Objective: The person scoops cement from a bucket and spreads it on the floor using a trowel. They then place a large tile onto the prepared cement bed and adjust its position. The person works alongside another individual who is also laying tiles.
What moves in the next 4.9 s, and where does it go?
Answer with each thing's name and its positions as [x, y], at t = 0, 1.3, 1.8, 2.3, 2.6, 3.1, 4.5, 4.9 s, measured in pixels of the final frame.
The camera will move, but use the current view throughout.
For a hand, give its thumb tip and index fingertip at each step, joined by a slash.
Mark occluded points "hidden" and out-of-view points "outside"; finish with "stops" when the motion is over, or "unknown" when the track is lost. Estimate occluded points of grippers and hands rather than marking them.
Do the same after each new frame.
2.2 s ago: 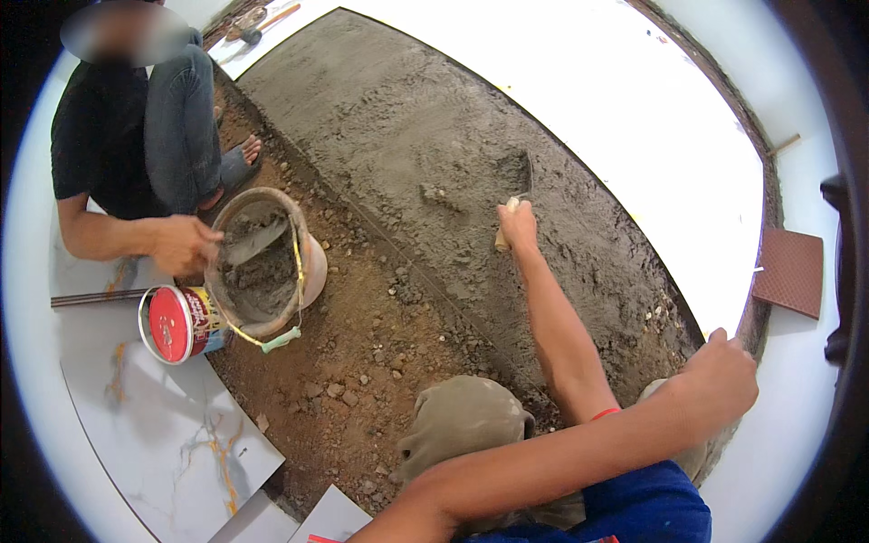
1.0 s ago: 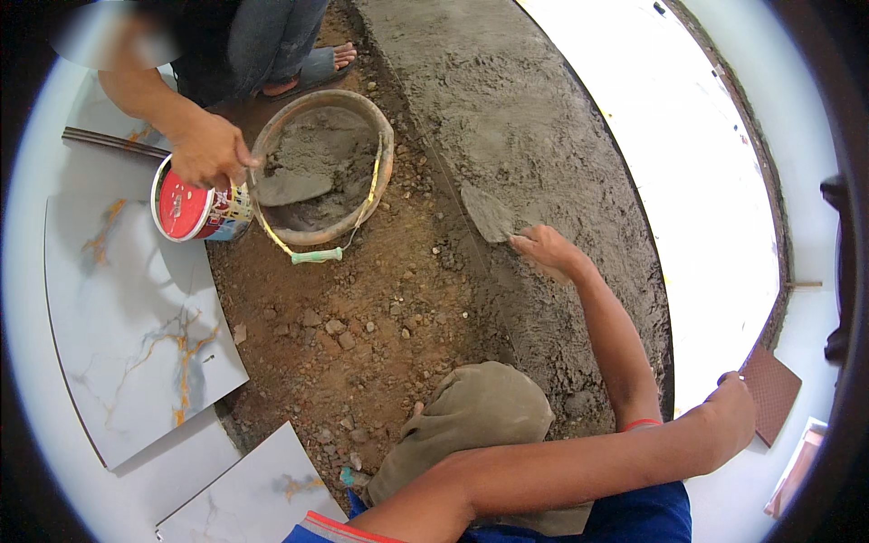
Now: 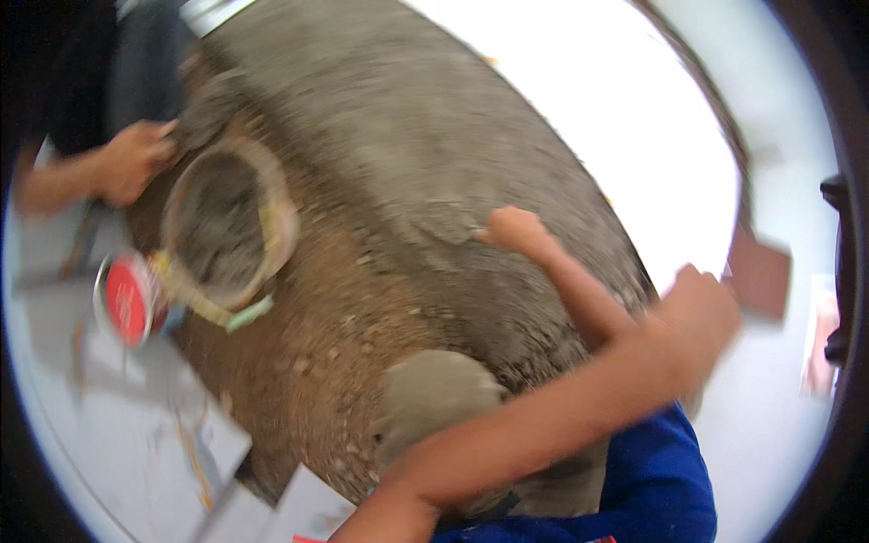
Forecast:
steel trowel with wooden handle: [454, 225] [642, 392] [645, 351] [641, 266] hidden hidden [446, 361] [421, 373]
large cement bucket with green-grip yellow handle: [228, 225] [228, 225] [228, 225] [228, 225] [228, 225] [226, 217] [183, 244] [183, 244]
left hand: [706, 338]/[708, 330] [611, 374]/[617, 343] [607, 486]/[596, 457] [134, 235]/[156, 219] [158, 277]/[175, 284] [182, 252]/[210, 257] [290, 44]/[311, 50] [212, 71]/[229, 70]
right hand: [477, 234]/[501, 234] [648, 412]/[649, 408] [678, 410]/[687, 401] [659, 338]/[668, 314] [276, 205]/[285, 191] [272, 273]/[281, 259] [470, 401]/[487, 387] [444, 402]/[456, 385]

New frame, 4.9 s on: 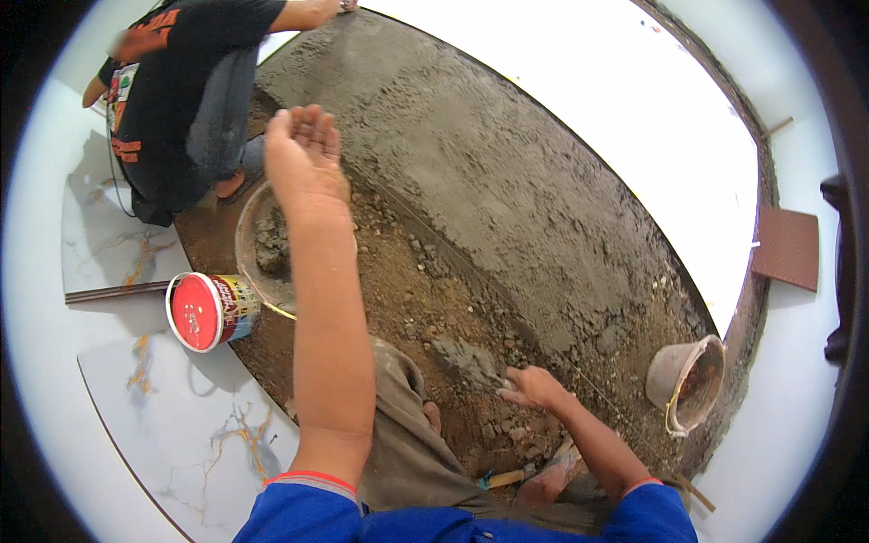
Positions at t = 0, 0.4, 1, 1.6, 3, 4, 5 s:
steel trowel with wooden handle: [478, 369] [469, 323] [490, 318] [570, 322] [526, 348] [472, 272] [507, 324]
left hand: [281, 113]/[294, 112] [256, 114]/[270, 109] [324, 86]/[338, 84] [416, 120]/[429, 123] [331, 75]/[339, 73] [218, 120]/[227, 113] [239, 114]/[249, 104]
right hand: [500, 394]/[511, 379] [504, 353]/[501, 365] [481, 344]/[482, 358] [552, 347]/[565, 346] [520, 380]/[535, 379] [471, 282]/[460, 296] [493, 361]/[508, 358]

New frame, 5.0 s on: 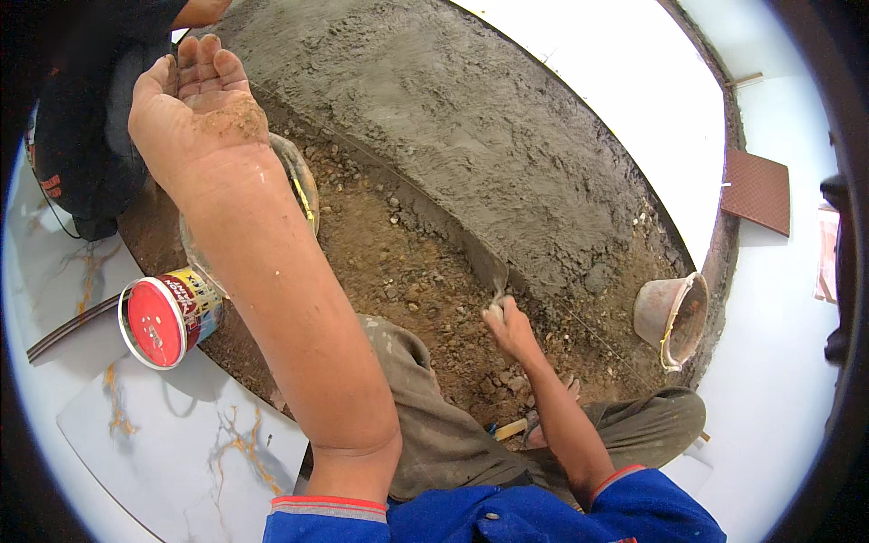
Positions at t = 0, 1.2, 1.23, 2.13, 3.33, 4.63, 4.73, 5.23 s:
steel trowel with wooden handle: [493, 271] [430, 229] [430, 230] [464, 260] [422, 162] [240, 223] [249, 231] [264, 227]
left hand: [165, 67]/[176, 53] [187, 48]/[200, 37] [188, 48]/[201, 36] [192, 43]/[204, 25] [148, 57]/[162, 39] outside [604, 7]/[558, 8] [619, 211]/[598, 198]
right hand: [485, 314]/[498, 308] [421, 255]/[427, 262] [422, 257]/[428, 262] [483, 301]/[496, 296] [436, 183]/[446, 191] [278, 218]/[282, 212] [292, 240]/[300, 232] [292, 252]/[312, 234]

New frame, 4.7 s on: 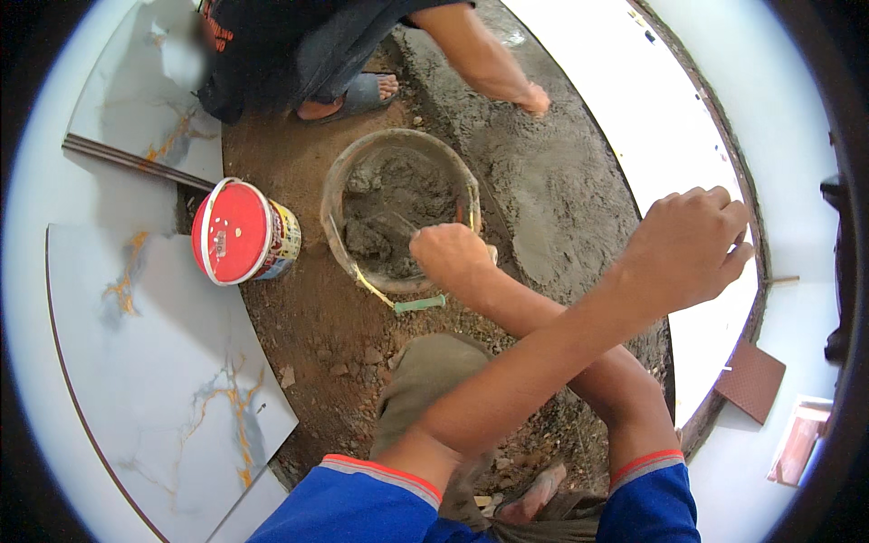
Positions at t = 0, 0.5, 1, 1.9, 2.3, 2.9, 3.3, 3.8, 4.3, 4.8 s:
steel trowel with wooden handle: [390, 221] [414, 229] [540, 251] [515, 184] [523, 211] [539, 223] [494, 166] [536, 253] [516, 196] [525, 227]
left hand: [741, 252]/[724, 239] [696, 343]/[689, 333] [716, 371]/[719, 359] [715, 366]/[717, 355] [712, 358]/[709, 349] [715, 365]/[716, 354] [706, 364]/[709, 348] [706, 359]/[707, 343] [697, 362]/[699, 345] [681, 355]/[684, 337]
right hand: [426, 254]/[433, 252] [431, 265]/[448, 260] [554, 241]/[555, 239] [533, 188]/[542, 207] [547, 216]/[558, 230] [560, 237]/[568, 236] [516, 175]/[527, 175] [563, 258]/[573, 251] [532, 212]/[541, 230] [550, 235]/[560, 248]

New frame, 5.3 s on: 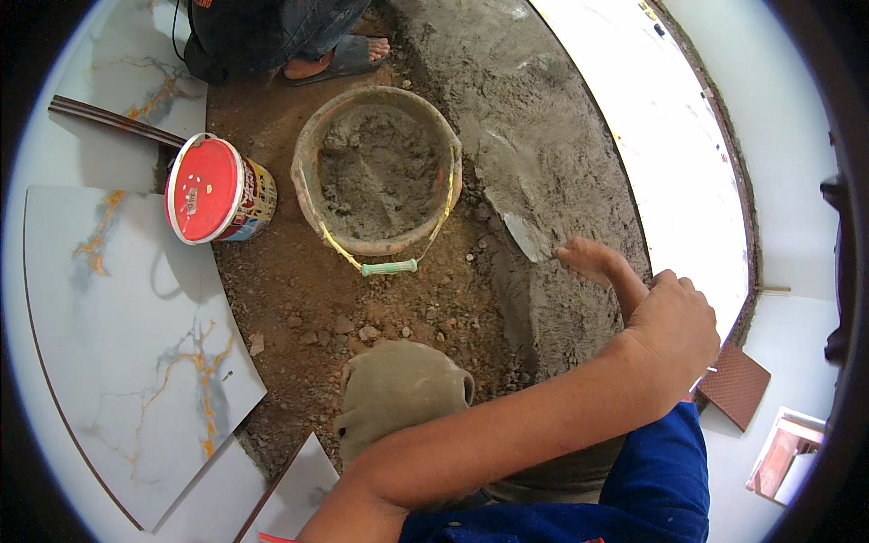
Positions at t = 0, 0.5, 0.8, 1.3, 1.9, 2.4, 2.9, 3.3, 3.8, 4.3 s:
steel trowel with wooden handle: [532, 242] [543, 253] [501, 172] [460, 178] [515, 322] [504, 297] [510, 339] [543, 412] [551, 375] [499, 264]
left hand: [676, 356]/[679, 330] [658, 368]/[664, 343] [659, 368]/[663, 345] [635, 384]/[638, 368] [621, 376]/[624, 357] [620, 155]/[580, 131] [633, 192]/[605, 165] [640, 215]/[613, 188] [646, 213]/[619, 183] [632, 204]/[604, 174]
right hand: [560, 253]/[570, 267] [549, 267]/[543, 282] [511, 191]/[513, 210] [440, 205]/[454, 200] [502, 360]/[511, 358] [496, 337]/[511, 334] [499, 384]/[514, 382] [531, 432]/[544, 435] [537, 406]/[547, 407] [482, 288]/[482, 299]

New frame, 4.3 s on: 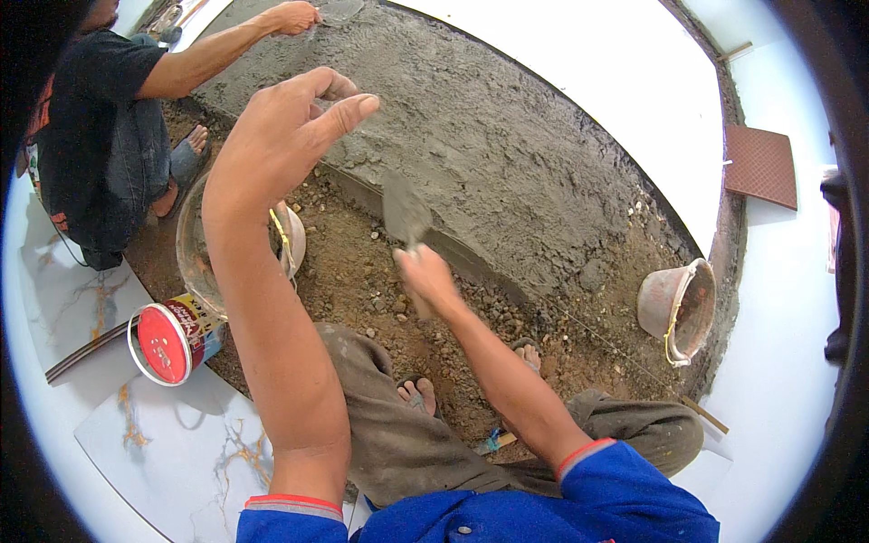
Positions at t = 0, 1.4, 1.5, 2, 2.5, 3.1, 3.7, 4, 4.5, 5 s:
steel trowel with wooden handle: [406, 221] [475, 233] [487, 232] [500, 246] [458, 218] [472, 236] [393, 182] [476, 226] [503, 191] [511, 193]
left hand: [371, 105]/[339, 102] [266, 110]/[258, 114] [273, 108]/[266, 111] [283, 107]/[278, 109] [294, 94]/[289, 96] [255, 71]/[259, 77] [172, 140]/[186, 137] [179, 122]/[195, 120] [231, 89]/[242, 91] [220, 101]/[226, 111]
right hand: [402, 255]/[417, 260] [499, 259]/[515, 260] [508, 262]/[524, 263] [511, 278]/[526, 284] [452, 259]/[461, 264] [452, 264]/[451, 265] [379, 211]/[383, 215] [447, 249]/[448, 250] [487, 226]/[487, 235] [518, 238]/[524, 235]

